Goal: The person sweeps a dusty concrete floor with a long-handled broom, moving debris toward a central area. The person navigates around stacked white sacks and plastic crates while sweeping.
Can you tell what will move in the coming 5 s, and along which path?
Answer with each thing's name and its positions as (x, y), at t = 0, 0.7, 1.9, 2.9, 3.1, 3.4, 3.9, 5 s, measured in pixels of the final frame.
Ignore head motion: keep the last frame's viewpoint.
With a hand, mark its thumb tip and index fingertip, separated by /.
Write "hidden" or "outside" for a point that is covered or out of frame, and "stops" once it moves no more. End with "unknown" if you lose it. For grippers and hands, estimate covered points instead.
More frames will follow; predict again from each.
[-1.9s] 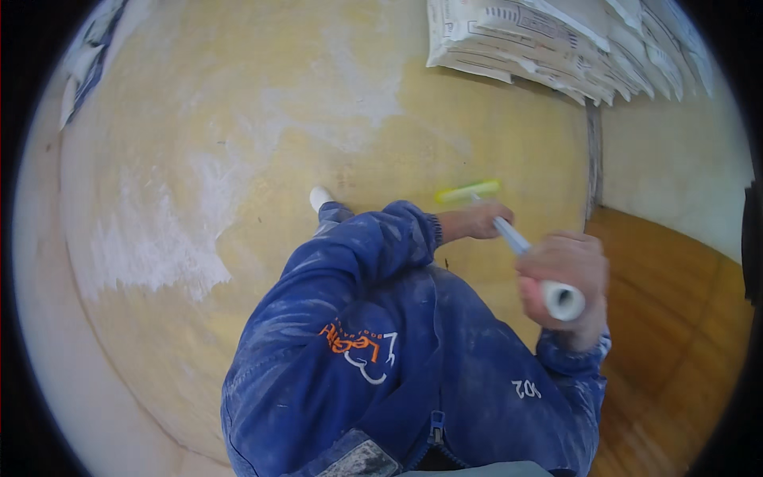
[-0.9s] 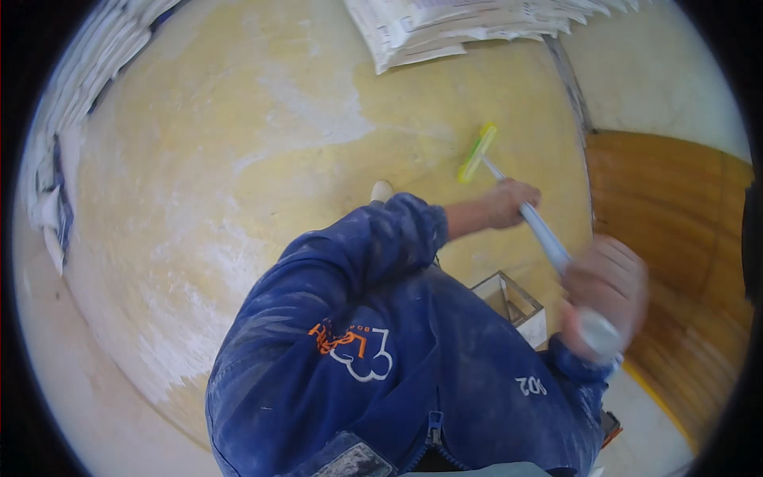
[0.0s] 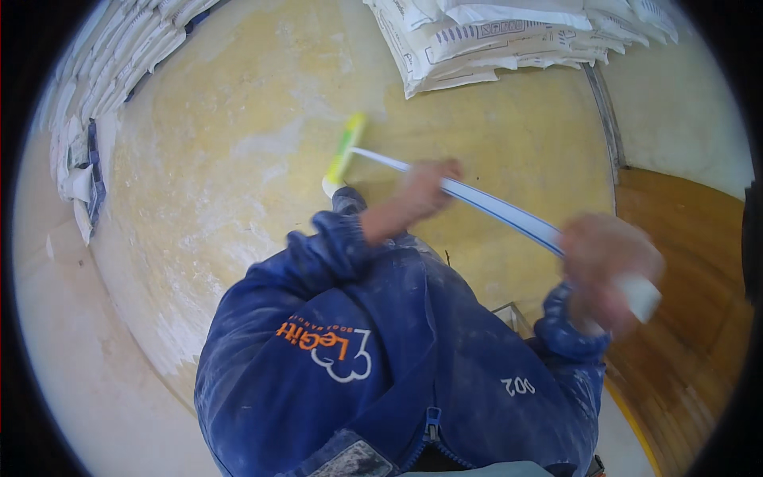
long-handled broom with yellow-green bristles: (459, 191) (263, 143) outside outside outside outside outside outside
left hand: (457, 191)/(457, 185) (290, 146)/(285, 146) (369, 11)/(367, 10) (405, 14)/(402, 15) outside outside outside outside
right hand: (590, 303)/(585, 291) (279, 157)/(279, 153) unknown

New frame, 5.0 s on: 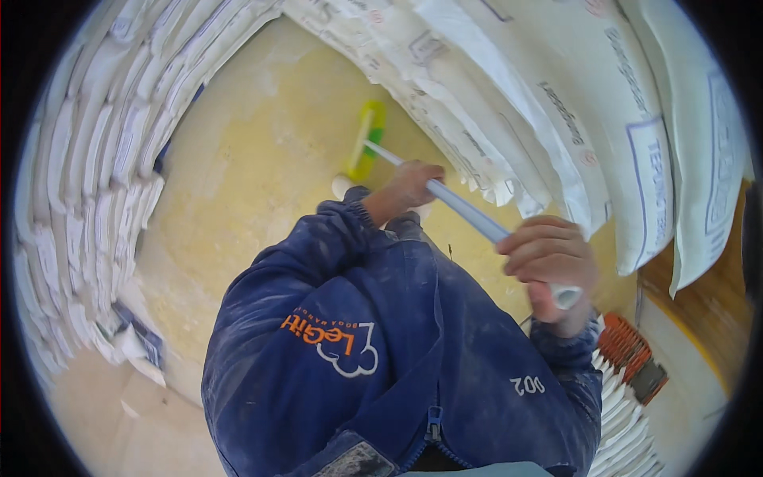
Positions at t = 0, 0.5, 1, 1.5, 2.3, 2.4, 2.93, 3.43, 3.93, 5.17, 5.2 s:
long-handled broom with yellow-green bristles: (441, 192) (239, 177) (213, 119) outside (149, 24) (144, 38) (120, 142) (120, 69) (125, 158) (113, 151) (115, 159)
left hand: (436, 190)/(434, 187) (277, 164)/(272, 165) (257, 117)/(254, 118) (263, 8)/(260, 7) (209, 16)/(207, 15) (201, 30)/(197, 31) (150, 142)/(150, 142) (183, 47)/(182, 47) (154, 163)/(155, 164) (145, 146)/(144, 146) (144, 158)/(144, 159)
right hand: (517, 277)/(519, 278) (228, 215)/(256, 206) (168, 115)/(171, 111) unknown

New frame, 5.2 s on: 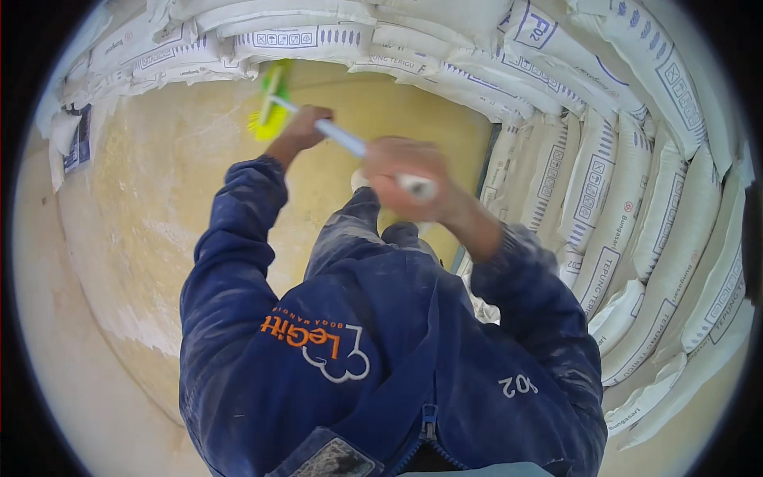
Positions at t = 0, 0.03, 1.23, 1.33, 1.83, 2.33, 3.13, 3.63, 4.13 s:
long-handled broom with yellow-green bristles: (331, 131) (315, 133) (536, 296) (526, 315) (469, 372) (369, 380) (335, 407) (397, 405) (346, 407)
left hand: (333, 131)/(332, 128) (313, 133)/(312, 131) (503, 281)/(502, 277) (490, 302)/(488, 297) (425, 346)/(428, 341) (339, 335)/(344, 334) (300, 366)/(305, 366) (383, 365)/(385, 366) (323, 380)/(323, 374)
right hand: (384, 186)/(387, 189) (361, 181)/(364, 185) (574, 375)/(556, 377) (568, 393)/(546, 396) outside/(477, 465) (374, 459)/(357, 455) (386, 453)/(376, 455) (389, 454)/(381, 454) (397, 432)/(392, 430)

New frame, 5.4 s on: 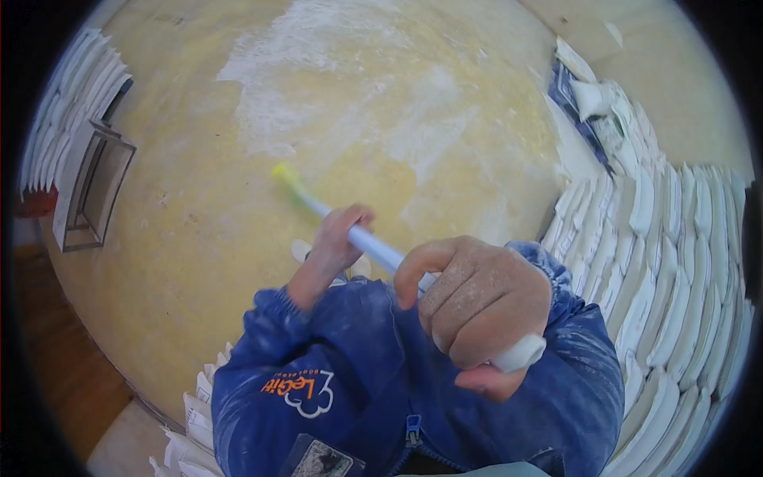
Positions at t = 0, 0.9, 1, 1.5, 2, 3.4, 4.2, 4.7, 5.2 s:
long-handled broom with yellow-green bristles: (362, 240) (256, 94) (235, 98) (296, 55) (274, 3) (209, 29) outside outside outside
left hand: (363, 226)/(363, 221) (294, 114)/(290, 108) (272, 125)/(269, 117) (319, 84)/(317, 78) (305, 35)/(300, 33) (216, 57)/(218, 52) outside (224, 6)/(225, 3) outside
right hand: (436, 361)/(450, 346) (191, 126)/(210, 115) (215, 54)/(235, 54) (296, 15)/(304, 9) outside outside unknown

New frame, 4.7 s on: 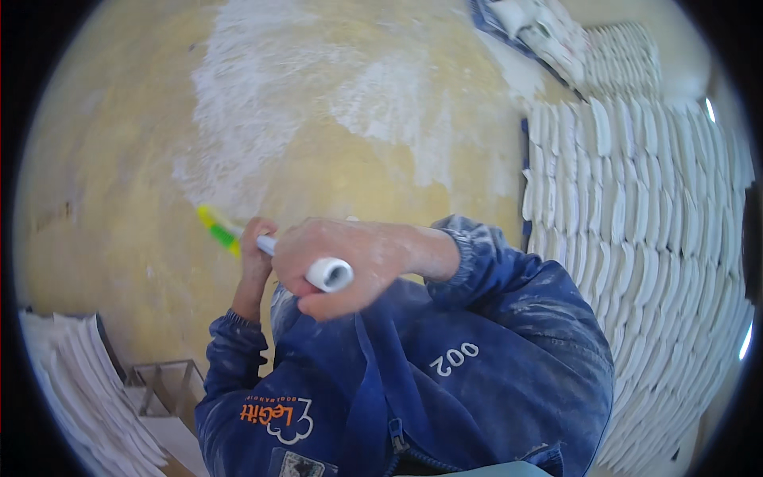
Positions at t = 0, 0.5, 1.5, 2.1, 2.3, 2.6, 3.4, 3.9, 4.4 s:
long-handled broom with yellow-green bristles: (266, 244) (284, 207) (236, 95) (228, 53) (253, 24) outside outside outside outside
left hand: (276, 236)/(273, 231) (312, 187)/(298, 176) (277, 101)/(277, 99) (244, 93)/(247, 86) (279, 53)/(281, 51) outside (222, 11)/outside (184, 8)/(186, 5) outside
right hand: (307, 303)/(322, 289) (324, 432)/(338, 398) (174, 170)/(190, 146) (238, 3)/outside (201, 11)/(211, 5) unknown

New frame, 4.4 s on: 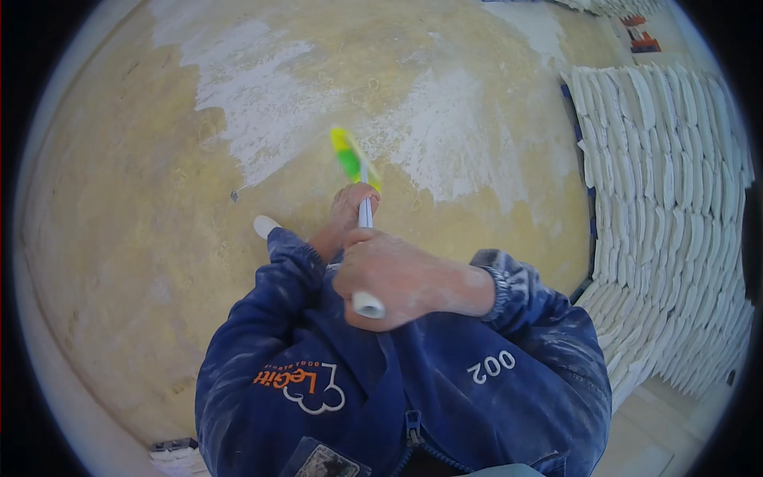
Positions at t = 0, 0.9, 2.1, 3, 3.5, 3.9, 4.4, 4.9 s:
long-handled broom with yellow-green bristles: (365, 211) (188, 183) (256, 31) (156, 23) outside (156, 15) outside outside
left hand: (375, 206)/(373, 202) (240, 184)/(234, 185) (292, 57)/(293, 52) (193, 38)/(192, 34) outside (177, 35)/(177, 30) outside (156, 3)/(154, 3)
right hand: (353, 314)/(363, 302) (130, 235)/(138, 218) (192, 37)/(197, 28) (116, 10)/(123, 0) unknown

